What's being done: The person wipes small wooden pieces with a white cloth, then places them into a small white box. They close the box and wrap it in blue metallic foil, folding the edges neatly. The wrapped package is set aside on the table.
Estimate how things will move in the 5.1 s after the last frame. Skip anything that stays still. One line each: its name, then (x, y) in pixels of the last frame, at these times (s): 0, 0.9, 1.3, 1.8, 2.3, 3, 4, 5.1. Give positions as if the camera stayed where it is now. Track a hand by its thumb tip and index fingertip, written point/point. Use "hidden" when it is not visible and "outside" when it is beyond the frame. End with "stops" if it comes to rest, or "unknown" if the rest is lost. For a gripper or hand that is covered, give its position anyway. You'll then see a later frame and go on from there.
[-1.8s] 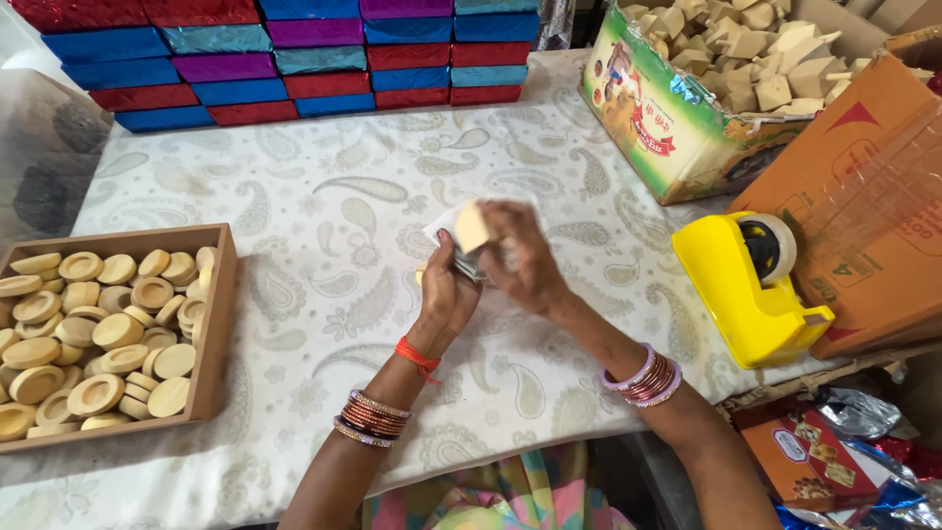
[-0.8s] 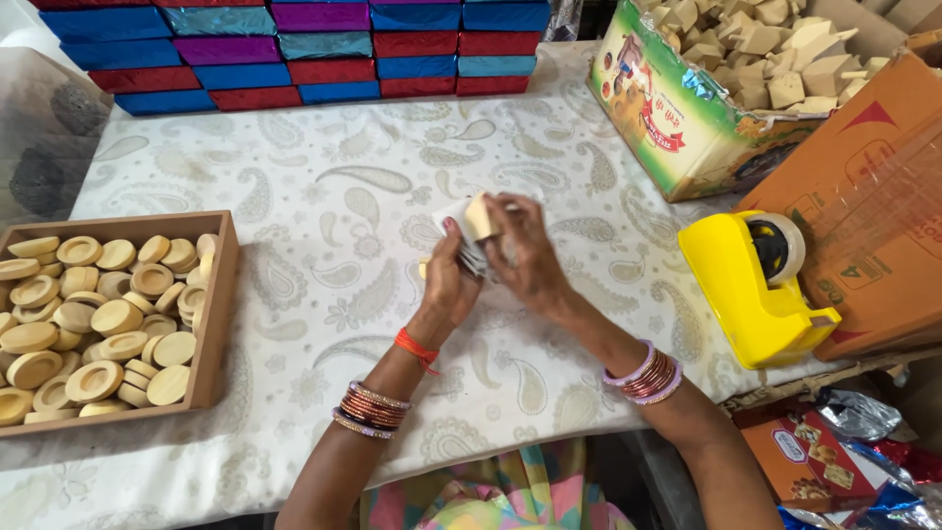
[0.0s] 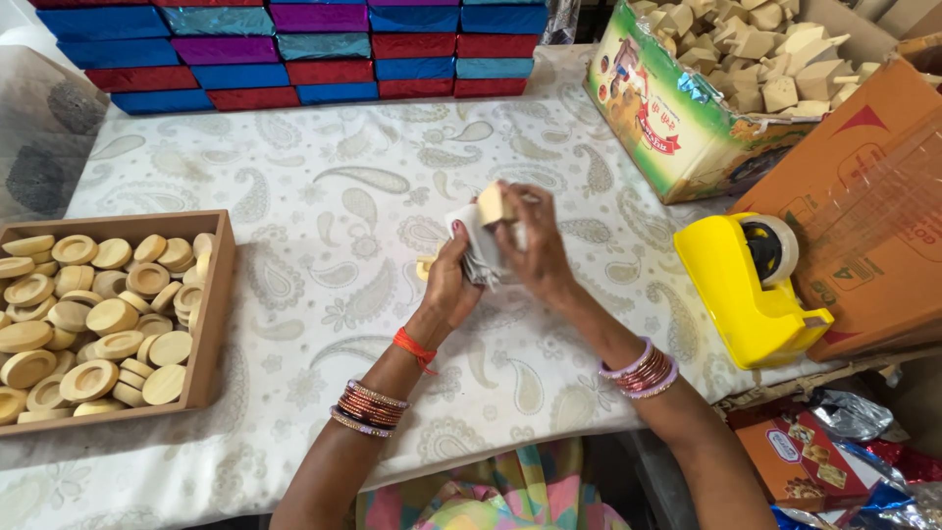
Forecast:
wooden spinning top with peg: (496, 203) (465, 227) (461, 219) (498, 219) (525, 240) (468, 209) (484, 223) (499, 233)
white cloth: (478, 246) (498, 249) (493, 250) (506, 246) (505, 206) (497, 242) (504, 224) (534, 229)
left hand: (456, 225)/(489, 215) (475, 227)/(457, 210) (477, 226)/(456, 192) (485, 238)/(487, 191) (512, 259)/(519, 214) (463, 230)/(450, 184) (495, 250)/(485, 205) (510, 251)/(493, 207)
right hand: (495, 221)/(500, 185) (498, 225)/(485, 233) (503, 230)/(482, 228) (526, 216)/(505, 192) (550, 203)/(516, 190) (522, 213)/(488, 212) (509, 229)/(490, 202) (546, 195)/(543, 176)

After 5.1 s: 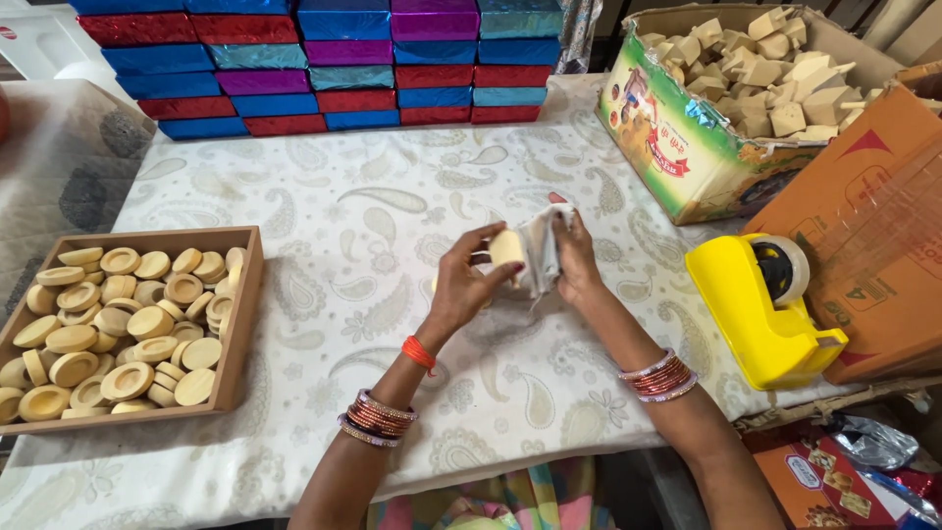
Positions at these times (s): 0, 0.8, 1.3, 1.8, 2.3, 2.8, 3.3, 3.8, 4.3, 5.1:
wooden spinning top with peg: (508, 250) (499, 252) (505, 250) (505, 248) (478, 232) (518, 252) (507, 254) (455, 218) (506, 254) (483, 233)
white cloth: (543, 247) (526, 234) (524, 253) (531, 269) (518, 249) (521, 229) (523, 258) (516, 254) (523, 242) (513, 268)
left hand: (518, 268)/(502, 225) (514, 268)/(490, 232) (519, 289)/(515, 241) (521, 280)/(510, 237) (465, 232)/(466, 216) (520, 279)/(505, 226) (506, 278)/(498, 230) (461, 228)/(437, 207) (513, 276)/(496, 229) (484, 253)/(464, 212)
right hand: (555, 214)/(552, 196) (521, 237)/(516, 228) (532, 235)/(504, 244) (539, 226)/(499, 221) (552, 213)/(525, 207) (555, 218)/(516, 224) (538, 228)/(499, 232) (559, 217)/(517, 228) (546, 225)/(511, 239) (538, 230)/(499, 236)

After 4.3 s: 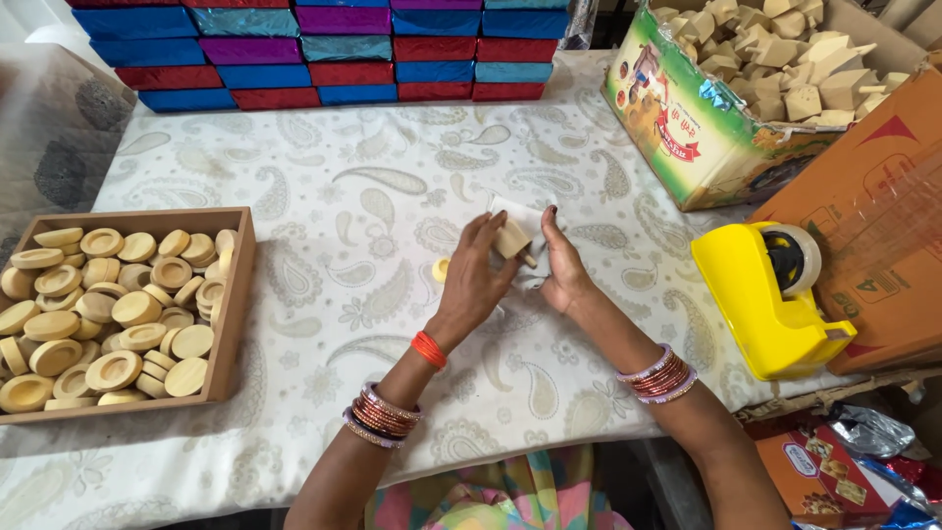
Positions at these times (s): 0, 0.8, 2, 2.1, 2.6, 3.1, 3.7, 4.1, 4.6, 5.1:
wooden spinning top with peg: (511, 238) (487, 216) (498, 227) (494, 225) (492, 222) (479, 212) (481, 214) (476, 210) (478, 208) (524, 237)
white cloth: (527, 225) (517, 252) (517, 230) (516, 235) (520, 226) (516, 228) (514, 231) (511, 235) (513, 234) (520, 206)
left hand: (517, 261)/(501, 212) (487, 236)/(468, 193) (493, 248)/(481, 206) (498, 246)/(482, 202) (498, 245)/(478, 203) (485, 235)/(463, 191) (486, 237)/(465, 193) (479, 234)/(457, 190) (483, 231)/(460, 190) (531, 263)/(510, 215)

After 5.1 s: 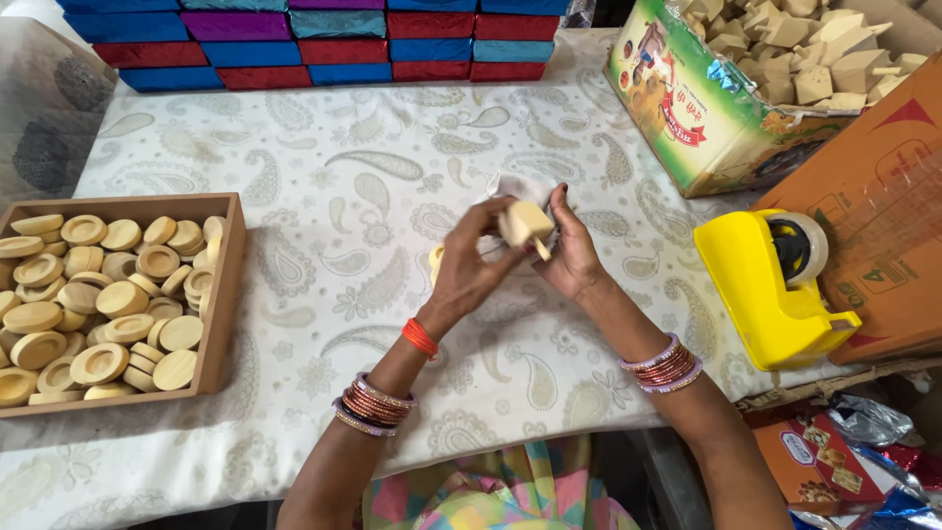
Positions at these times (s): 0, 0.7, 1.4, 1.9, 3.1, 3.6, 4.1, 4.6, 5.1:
wooden spinning top with peg: (525, 224) (478, 203) (511, 220) (503, 220) (512, 223) (524, 233) (526, 234) (428, 192) (483, 219)
white cloth: (521, 191) (513, 225) (526, 213) (523, 228) (515, 201) (509, 194) (505, 193) (498, 221) (507, 224)
left hand: (533, 251)/(511, 201) (487, 228)/(462, 178) (516, 250)/(499, 195) (506, 246)/(487, 192) (517, 245)/(496, 194) (532, 256)/(513, 203) (526, 263)/(516, 206) (440, 200)/(410, 183) (492, 241)/(471, 195)
right hand: (566, 187)/(521, 192) (549, 198)/(506, 197) (558, 196)/(509, 204) (553, 198)/(511, 206) (554, 196)/(505, 201) (558, 195)/(508, 211) (556, 195)/(510, 209) (546, 195)/(501, 191) (537, 213)/(497, 212)

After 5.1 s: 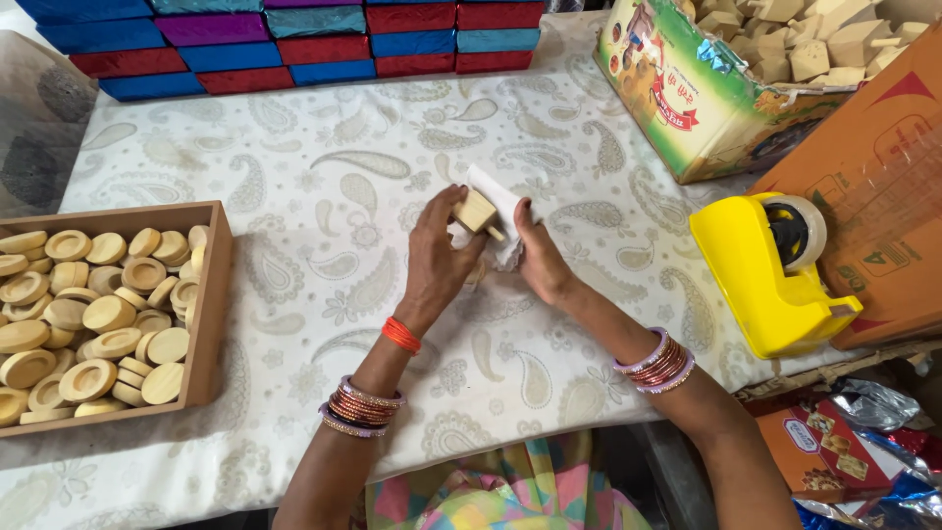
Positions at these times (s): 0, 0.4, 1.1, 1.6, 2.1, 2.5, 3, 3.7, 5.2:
wooden spinning top with peg: (475, 212) (498, 226) (470, 204) (478, 206) (485, 209) (503, 217) (499, 215) (474, 205) (502, 226)
white cloth: (500, 215) (507, 211) (504, 216) (506, 215) (513, 215) (517, 207) (527, 233) (514, 226) (511, 222)
left hand: (486, 234)/(462, 187) (500, 249)/(491, 202) (486, 224)/(451, 179) (492, 232)/(463, 178) (502, 230)/(472, 182) (518, 248)/(494, 189) (500, 240)/(487, 186) (485, 230)/(454, 183) (502, 252)/(487, 209)
right hand: (530, 204)/(490, 203) (531, 196)/(490, 214) (538, 189)/(496, 192) (542, 188)/(492, 188) (549, 185)/(498, 185) (552, 182)/(499, 187) (552, 180)/(491, 174) (547, 176)/(497, 178) (530, 193)/(491, 173)

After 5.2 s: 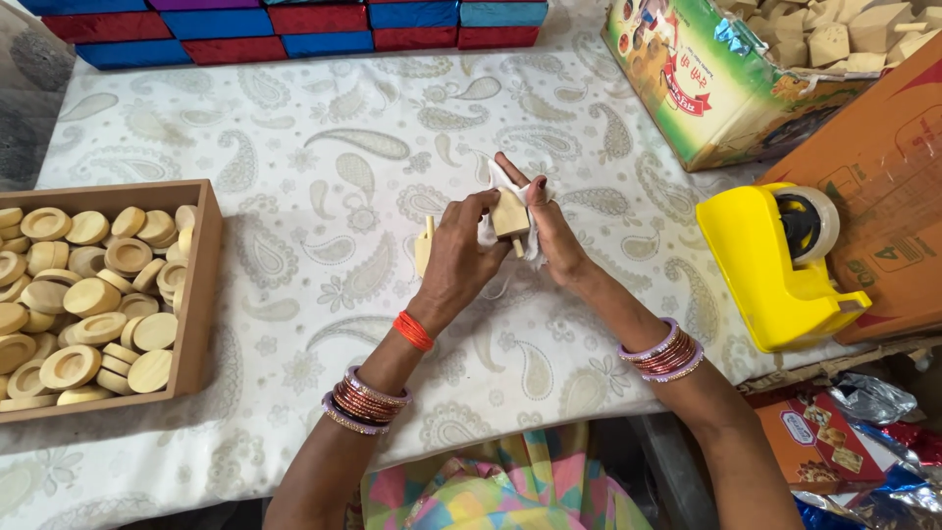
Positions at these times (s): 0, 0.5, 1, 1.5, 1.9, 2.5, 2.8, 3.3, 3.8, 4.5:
wooden spinning top with peg: (509, 215) (469, 178) (477, 192) (478, 209) (495, 213) (492, 211) (471, 207) (497, 211) (491, 221) (481, 219)
white cloth: (520, 211) (520, 224) (521, 228) (522, 212) (517, 210) (522, 219) (493, 218) (517, 236) (521, 246) (508, 231)
left hand: (509, 242)/(494, 197) (479, 201)/(437, 164) (482, 207)/(475, 175) (452, 186)/(490, 210) (475, 204)/(510, 211) (472, 198)/(480, 178) (444, 187)/(474, 168) (481, 210)/(492, 165) (485, 211)/(488, 168) (459, 198)/(480, 243)
right hand: (541, 181)/(499, 159) (564, 168)/(501, 180) (562, 169)/(498, 189) (536, 226)/(491, 171) (536, 212)/(506, 170) (526, 209)/(500, 206) (502, 222)/(503, 175) (535, 221)/(514, 186) (516, 234)/(498, 199) (520, 208)/(509, 197)

